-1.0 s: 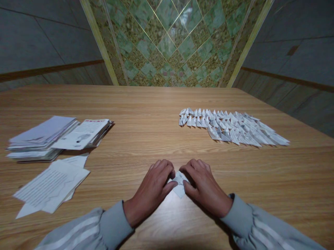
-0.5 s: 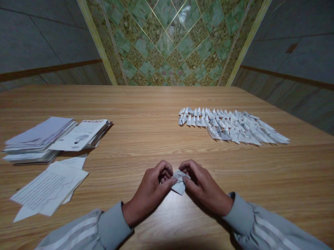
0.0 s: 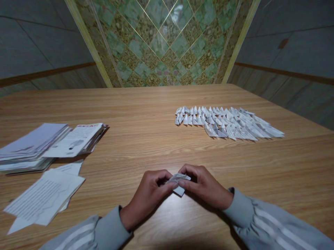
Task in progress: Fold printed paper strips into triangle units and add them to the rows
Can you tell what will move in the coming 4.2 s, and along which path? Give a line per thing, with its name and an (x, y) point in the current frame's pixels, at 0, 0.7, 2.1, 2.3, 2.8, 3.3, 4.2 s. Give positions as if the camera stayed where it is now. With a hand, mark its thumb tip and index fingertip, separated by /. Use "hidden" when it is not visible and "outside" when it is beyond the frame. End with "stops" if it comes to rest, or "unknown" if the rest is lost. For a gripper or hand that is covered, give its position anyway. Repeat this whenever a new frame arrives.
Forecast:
folded paper boat: (178, 183) (178, 182) (180, 176) (179, 177) (178, 174) stops
left hand: (178, 183)/(174, 190) (178, 183)/(176, 186) (176, 178)/(173, 174) (178, 182)/(174, 181) (175, 181)/(172, 183) (173, 177)/(169, 179) (178, 183)/(177, 178)
right hand: (178, 181)/(179, 183) (181, 177)/(185, 186) (183, 174)/(185, 179) (181, 173)/(185, 178) (182, 182)/(185, 183) (185, 176)/(189, 177) (186, 177)/(182, 172)

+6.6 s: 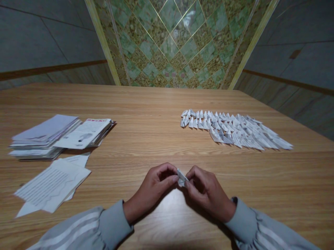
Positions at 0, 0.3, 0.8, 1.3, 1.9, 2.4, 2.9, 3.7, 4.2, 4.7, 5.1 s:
folded paper boat: (182, 178) (182, 178) (181, 177) (182, 181) (180, 181) (179, 180) (177, 180) (178, 180) (182, 182) (181, 186) (181, 190)
left hand: (179, 179)/(179, 180) (179, 177)/(177, 179) (182, 182)/(181, 181) (183, 186)/(183, 186) (177, 183)/(179, 173) (176, 175)/(176, 176) (183, 180)/(175, 170) (184, 184)/(181, 189) (185, 187)/(182, 189) (182, 181)/(179, 187) (184, 185)/(181, 192)
right hand: (187, 182)/(188, 187) (190, 182)/(188, 183) (184, 188)/(184, 183) (183, 181)/(186, 180) (187, 181)/(184, 179) (186, 180)/(182, 182) (190, 179)/(182, 180) (181, 183)/(182, 182) (186, 176)/(188, 184) (185, 179)/(190, 186) (186, 183)/(190, 189)

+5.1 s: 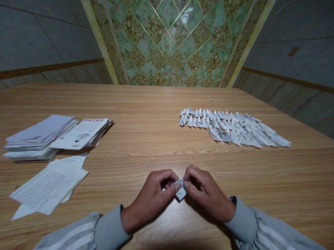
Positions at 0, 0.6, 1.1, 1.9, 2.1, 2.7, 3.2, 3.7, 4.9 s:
folded paper boat: (180, 190) (179, 186) (180, 184) (179, 187) (181, 183) (181, 182) (181, 181) (178, 188) (180, 182)
left hand: (183, 184)/(179, 191) (180, 183)/(178, 187) (179, 183)/(180, 184) (181, 182)/(179, 186) (181, 180)/(181, 178) (181, 181)/(179, 186) (180, 182)/(179, 184) (179, 182)/(178, 191) (176, 173)/(176, 183)
right hand: (184, 182)/(189, 188) (183, 180)/(186, 187) (184, 178)/(186, 184) (183, 182)/(185, 187) (183, 180)/(187, 187) (184, 177)/(186, 186) (185, 177)/(187, 185) (183, 182)/(186, 191) (185, 174)/(184, 180)

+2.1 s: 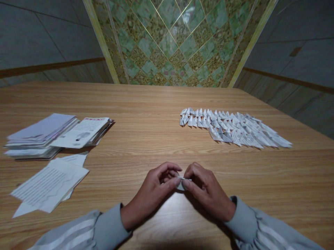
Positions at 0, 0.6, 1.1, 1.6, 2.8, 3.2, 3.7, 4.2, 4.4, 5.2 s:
folded paper boat: (181, 183) (181, 182) (182, 181) (178, 188) (181, 182) (181, 165) (181, 173) (181, 171) (179, 175) (179, 176)
left hand: (181, 180)/(181, 178) (182, 181)/(180, 185) (181, 182)/(180, 184) (180, 182)/(179, 190) (177, 173)/(177, 183) (168, 161)/(165, 165) (172, 168)/(169, 171) (176, 175)/(169, 168) (180, 181)/(172, 170) (178, 177)/(174, 167)
right hand: (183, 180)/(188, 187) (184, 177)/(187, 186) (185, 176)/(188, 185) (183, 182)/(187, 191) (186, 174)/(185, 180) (199, 162)/(196, 164) (182, 184)/(184, 178) (189, 174)/(190, 180) (184, 179)/(187, 186) (181, 180)/(188, 190)

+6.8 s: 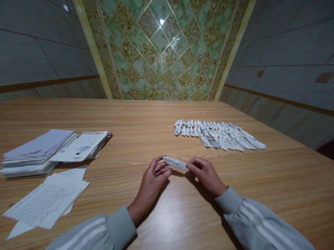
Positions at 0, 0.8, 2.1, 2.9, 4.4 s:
folded paper boat: (176, 164) (201, 139) (198, 141) stops
printed paper sheet: (80, 147) (80, 147) (90, 140) (87, 137) (179, 177)
left hand: (172, 171)/(165, 158) (172, 173)/(173, 168) (92, 147)/(87, 143) (86, 141)/(85, 144) (171, 188)/(174, 164)
right hand: (186, 164)/(189, 171) (203, 145)/(205, 149) (179, 174)/(186, 183) (179, 173)/(186, 182) (184, 177)/(189, 182)

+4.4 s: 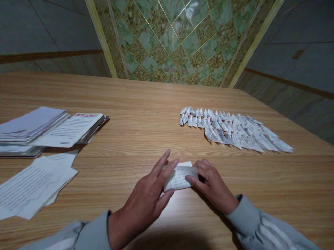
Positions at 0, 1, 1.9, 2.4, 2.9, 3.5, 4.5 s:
left hand: (169, 188)/(175, 163) (174, 205)/(182, 186) (177, 206)/(182, 184) (165, 208)/(177, 186) (160, 190)/(163, 192) (172, 185)/(168, 190) (171, 188)/(174, 187)
right hand: (186, 176)/(191, 183) (187, 171)/(194, 177) (184, 189)/(184, 191) (192, 192)/(194, 194) (184, 189)/(187, 185) (183, 181)/(184, 186) (190, 174)/(187, 177)

